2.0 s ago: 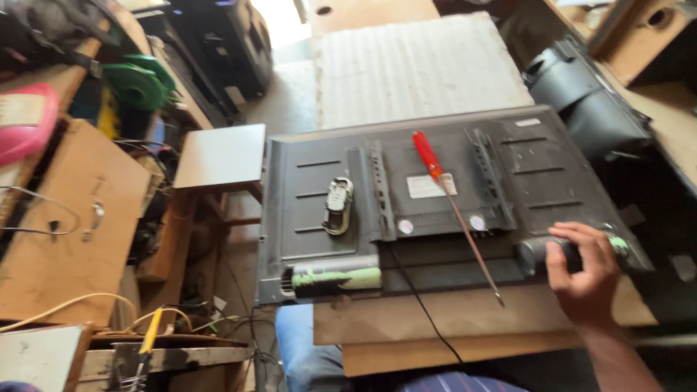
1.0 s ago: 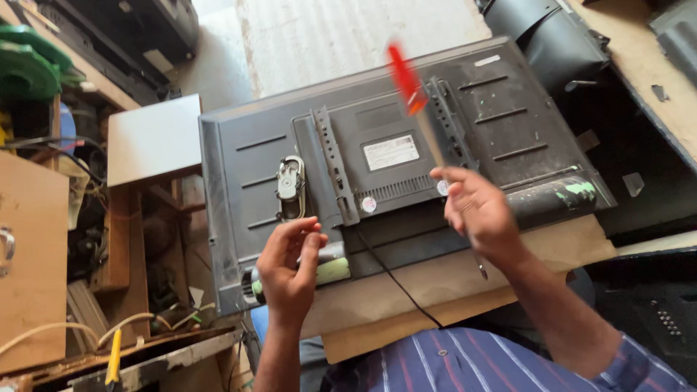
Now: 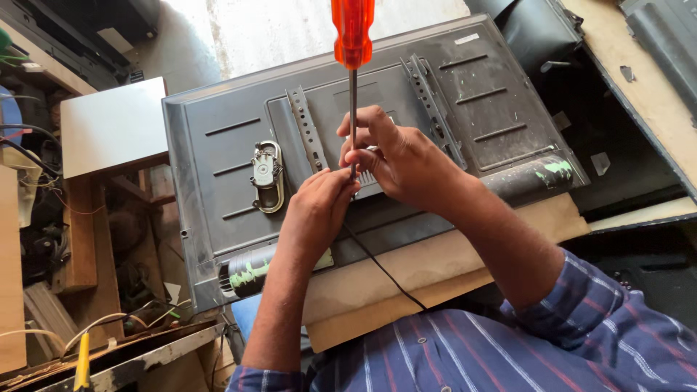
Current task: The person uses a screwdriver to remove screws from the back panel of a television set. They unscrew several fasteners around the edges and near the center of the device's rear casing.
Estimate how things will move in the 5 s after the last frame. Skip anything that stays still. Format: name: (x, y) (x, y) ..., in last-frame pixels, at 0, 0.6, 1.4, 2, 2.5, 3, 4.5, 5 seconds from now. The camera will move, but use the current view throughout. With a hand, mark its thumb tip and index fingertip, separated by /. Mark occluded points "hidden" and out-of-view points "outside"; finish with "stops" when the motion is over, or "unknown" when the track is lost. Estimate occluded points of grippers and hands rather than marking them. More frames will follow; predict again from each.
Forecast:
long screwdriver with red handle: (353, 87) (344, 99) (368, 42) (338, 85) (344, 81) (349, 77) hidden hidden
left hand: (356, 186)/(351, 175) (351, 187)/(352, 167) (351, 181)/(355, 178) (348, 176)/(361, 156) (351, 176)/(362, 168) (347, 176)/(359, 166) (357, 178)/(353, 176) (350, 176)/(356, 152)
right hand: (350, 154)/(350, 127) (347, 164)/(350, 149) (342, 5)/outside outside/(343, 4) unknown

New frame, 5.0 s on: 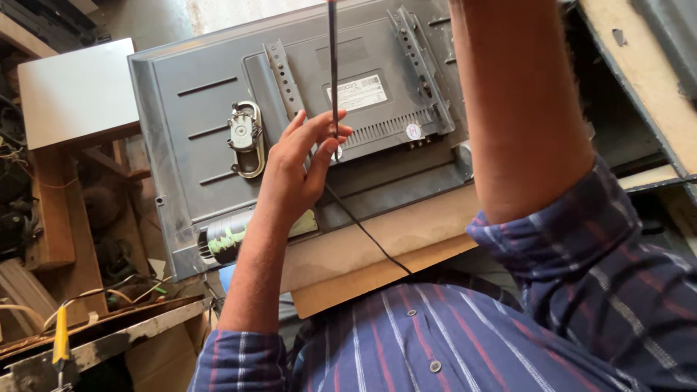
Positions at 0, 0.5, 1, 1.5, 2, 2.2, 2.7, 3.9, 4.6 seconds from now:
long screwdriver with red handle: hidden (335, 42) (335, 49) (324, 33) (347, 30) (379, 54) (534, 33) (546, 48) (532, 48)
left hand: (335, 140)/(342, 113) (333, 138)/(345, 110) (342, 135)/(338, 133) (345, 138)/(337, 131) (340, 158)/(328, 153) (338, 158)/(329, 156) (241, 135)/(239, 133) (415, 150)/(411, 139) (403, 143)/(402, 138)

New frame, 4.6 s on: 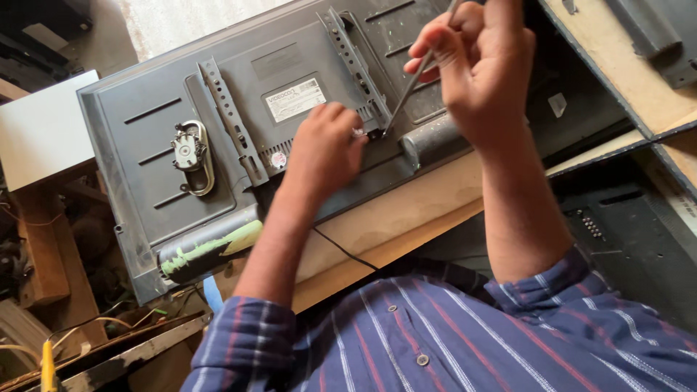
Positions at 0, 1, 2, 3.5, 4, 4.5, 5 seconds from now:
long screwdriver with red handle: (441, 33) (399, 39) (350, 44) outside outside outside outside
left hand: (358, 139)/(355, 135) (347, 128)/(348, 120) (363, 88)/(362, 78) (376, 99)/(366, 93) (373, 93)/(372, 79) (368, 125)/(365, 120) (374, 119)/(368, 117)
right hand: (433, 26)/(447, 3) (396, 14)/(405, 20) (343, 38)/(343, 34) (370, 45)/(359, 33) (366, 43)/(354, 30) (367, 54)/(356, 19) (471, 2)/outside

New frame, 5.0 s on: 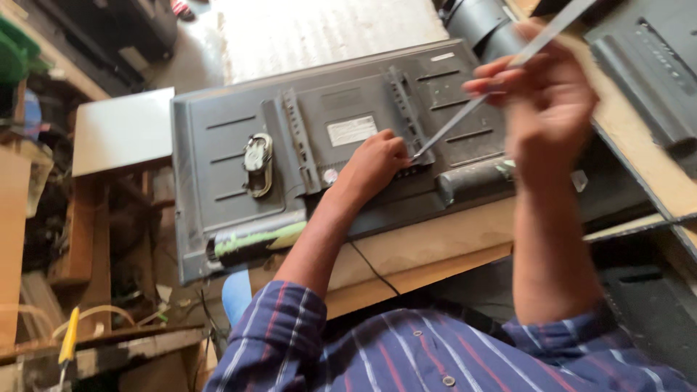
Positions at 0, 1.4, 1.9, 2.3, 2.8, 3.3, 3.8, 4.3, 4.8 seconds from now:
long screwdriver with red handle: (523, 57) (413, 127) (225, 172) (123, 131) (119, 130) (111, 147) (172, 161) (195, 123) (212, 128)
left hand: (410, 161)/(404, 158) (222, 231)/(222, 218) (179, 254)/(168, 238) (187, 197)/(181, 189) (187, 205)/(184, 198) (171, 198)/(170, 194) (190, 179)/(189, 171) (263, 191)/(224, 192) (257, 183)/(230, 189)
right hand: (511, 75)/(519, 43) (384, 157)/(398, 129) (222, 150)/(223, 118) (138, 145)/(115, 124) (126, 164)/(123, 139) (175, 170)/(141, 139) (289, 170)/(253, 139) (276, 178)/(259, 144) (284, 161)/(259, 143)

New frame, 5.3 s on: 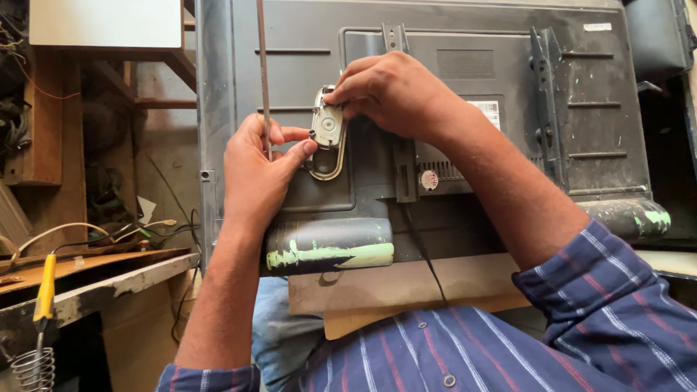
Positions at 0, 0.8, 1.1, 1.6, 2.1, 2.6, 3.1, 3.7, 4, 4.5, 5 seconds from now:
long screwdriver with red handle: (262, 49) (267, 44) (253, 43) (246, 34) (226, 129) (144, 95) (129, 77) (111, 73) (94, 72) (126, 46) (108, 54)
left hand: (309, 142)/(278, 143) (307, 134)/(286, 140) (309, 139)/(282, 142) (309, 114)/(279, 117) (233, 156)/(250, 127) (223, 151)/(215, 133) (199, 139)/(191, 129) (210, 151)/(203, 142) (190, 144)/(182, 129) (199, 127)/(189, 110) (193, 123)/(183, 111)
right hand: (346, 112)/(328, 97) (354, 98)/(327, 96) (350, 101)/(324, 97) (348, 103)/(323, 98) (337, 56)/(319, 14) (137, 92)/(124, 57) (108, 81)/(103, 54) (101, 105)/(126, 81) (90, 98)/(101, 78) (117, 81)/(107, 47) (111, 96)/(94, 63)

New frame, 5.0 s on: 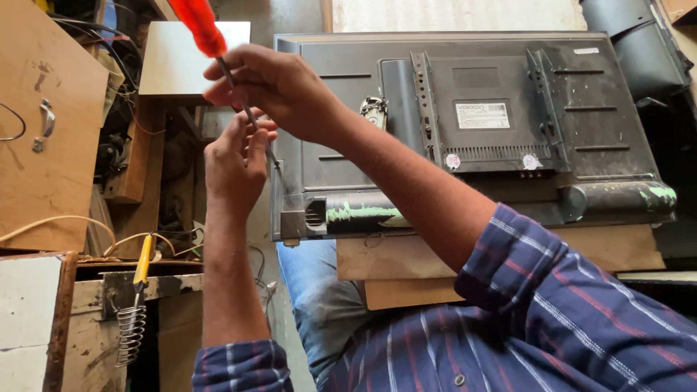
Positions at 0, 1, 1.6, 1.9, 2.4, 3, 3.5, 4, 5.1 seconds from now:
long screwdriver with red handle: (225, 70) (282, 61) (431, 57) (632, 80) (612, 40) outside outside outside outside
left hand: (267, 124)/(261, 116) (268, 158)/(272, 154) (338, 154)/(334, 144) (360, 112)/(358, 103) (411, 104)/(424, 86) (448, 59)/(444, 59) (440, 68)/(439, 57) (445, 60)/(443, 53) (456, 91)/(446, 92)
right hand: (223, 97)/(216, 76) (273, 60)/(270, 32) (444, 31)/(445, 26) (644, 56)/(644, 58) (639, 13)/outside outside outside outside outside

